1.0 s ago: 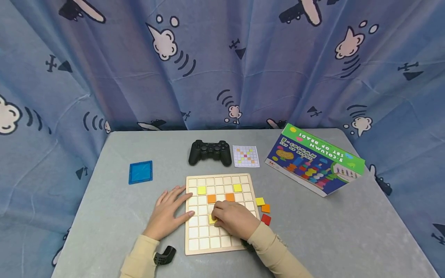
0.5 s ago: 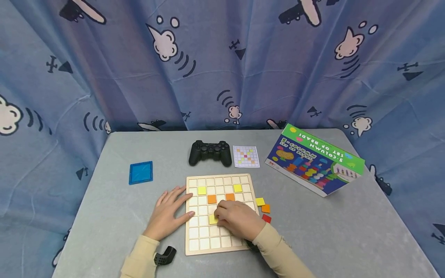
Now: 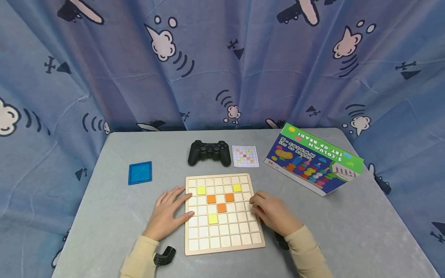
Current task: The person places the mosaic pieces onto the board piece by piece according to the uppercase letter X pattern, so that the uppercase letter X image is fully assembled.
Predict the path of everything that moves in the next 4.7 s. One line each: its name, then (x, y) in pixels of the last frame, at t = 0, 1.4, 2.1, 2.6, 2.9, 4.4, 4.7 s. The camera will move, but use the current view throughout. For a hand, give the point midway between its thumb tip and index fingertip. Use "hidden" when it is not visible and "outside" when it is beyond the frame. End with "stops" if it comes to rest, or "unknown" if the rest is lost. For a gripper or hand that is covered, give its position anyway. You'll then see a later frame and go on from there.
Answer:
yellow mosaic tile: hidden (259, 199) (238, 212) (232, 217) stops
right hand: (257, 206) (263, 199) (245, 214) (239, 220) (238, 220) (273, 207) (272, 207)

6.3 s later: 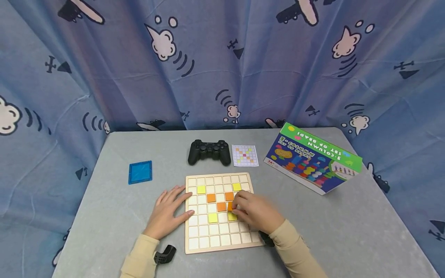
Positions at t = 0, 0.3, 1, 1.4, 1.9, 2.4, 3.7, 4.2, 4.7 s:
orange mosaic tile: (231, 206) (219, 213) (205, 229) stops
right hand: (240, 210) (228, 217) (213, 231) (212, 232) (212, 232) (208, 233) (267, 218) (270, 219) (271, 218)

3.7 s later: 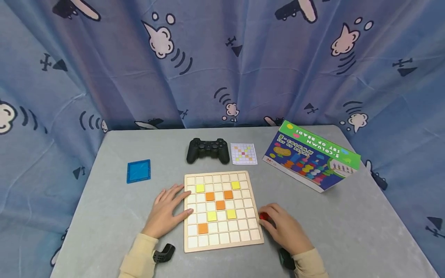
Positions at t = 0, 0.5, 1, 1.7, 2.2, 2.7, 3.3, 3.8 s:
red mosaic tile: (264, 216) (264, 216) (264, 215) (256, 218) (246, 224) (244, 226) stops
right hand: (265, 216) (269, 217) (270, 216) (262, 218) (253, 224) stops

